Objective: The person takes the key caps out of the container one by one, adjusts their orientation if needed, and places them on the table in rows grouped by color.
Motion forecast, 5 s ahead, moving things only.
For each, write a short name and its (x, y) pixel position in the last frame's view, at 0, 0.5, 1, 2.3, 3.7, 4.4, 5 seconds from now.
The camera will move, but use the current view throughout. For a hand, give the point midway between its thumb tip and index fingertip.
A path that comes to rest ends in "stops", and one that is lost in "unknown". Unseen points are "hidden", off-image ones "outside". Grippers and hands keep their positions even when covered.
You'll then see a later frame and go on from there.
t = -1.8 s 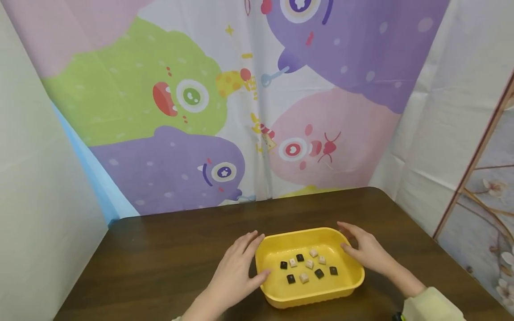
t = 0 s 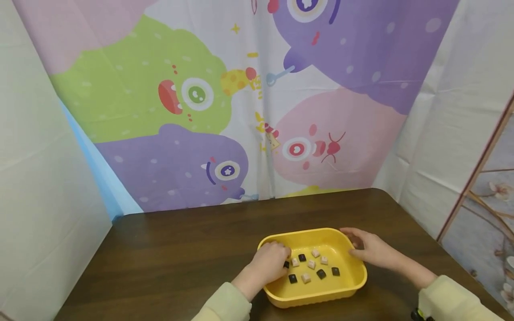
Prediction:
black key cap: (286, 265) (287, 261) (284, 248) (247, 231) (238, 241) stops
left hand: (283, 259) (283, 258) (279, 245) (244, 229) (236, 238) (236, 230) (244, 226)

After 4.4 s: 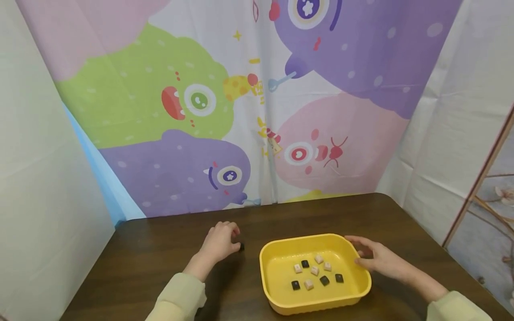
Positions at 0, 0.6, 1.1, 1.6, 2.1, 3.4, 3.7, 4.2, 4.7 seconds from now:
black key cap: (296, 285) (296, 285) (296, 285) (296, 285) (296, 285) (296, 285) (295, 279) (288, 265) (276, 246)
left hand: (238, 235) (246, 231) (266, 240) (282, 253) (293, 271) (291, 281) (292, 275) (283, 261) (272, 244)

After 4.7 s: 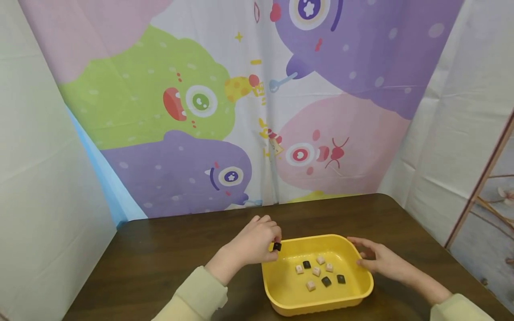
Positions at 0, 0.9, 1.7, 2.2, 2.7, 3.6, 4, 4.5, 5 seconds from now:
black key cap: (277, 247) (244, 226) (232, 235) (231, 243) stops
left hand: (273, 245) (242, 224) (231, 233) (229, 241) (232, 243) (232, 235) (238, 231) (255, 235) (279, 247)

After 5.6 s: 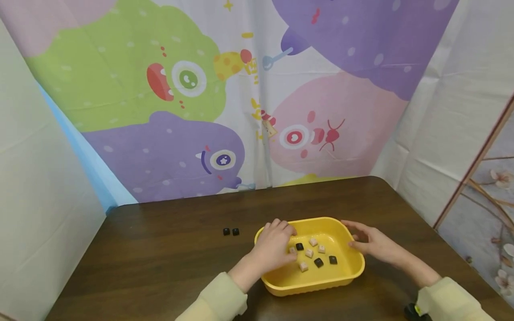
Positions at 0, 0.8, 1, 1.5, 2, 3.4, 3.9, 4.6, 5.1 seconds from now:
black key cap: (300, 246) (300, 246) (301, 247) (299, 252) (298, 252) (269, 228) (242, 217) (218, 222) (216, 232)
left hand: (290, 239) (296, 244) (297, 243) (295, 245) (296, 246) (264, 225) (241, 216) (218, 221) (216, 230)

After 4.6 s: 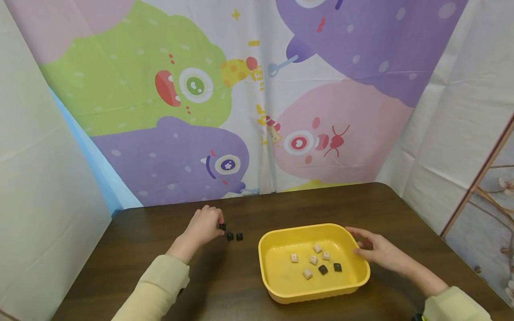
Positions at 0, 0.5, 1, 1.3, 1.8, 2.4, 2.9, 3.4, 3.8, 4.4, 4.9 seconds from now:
black key cap: (222, 226) (220, 236) (221, 237) hidden hidden hidden (221, 237) stops
left hand: (222, 226) (220, 235) (221, 236) (222, 231) (227, 224) (252, 224) (278, 230) (303, 244) (315, 257) (318, 266) (318, 265)

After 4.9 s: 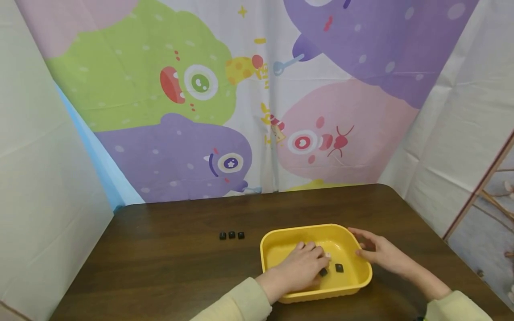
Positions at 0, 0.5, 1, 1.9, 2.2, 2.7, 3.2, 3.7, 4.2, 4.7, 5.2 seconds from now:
black key cap: (323, 272) (319, 276) (317, 276) (302, 259) (291, 247) (270, 237) (247, 231) (229, 229) (218, 228) (214, 233) (213, 234)
left hand: (320, 265) (316, 269) (315, 271) (299, 255) (288, 244) (267, 233) (244, 228) (228, 226) (217, 224) (214, 230) (213, 232)

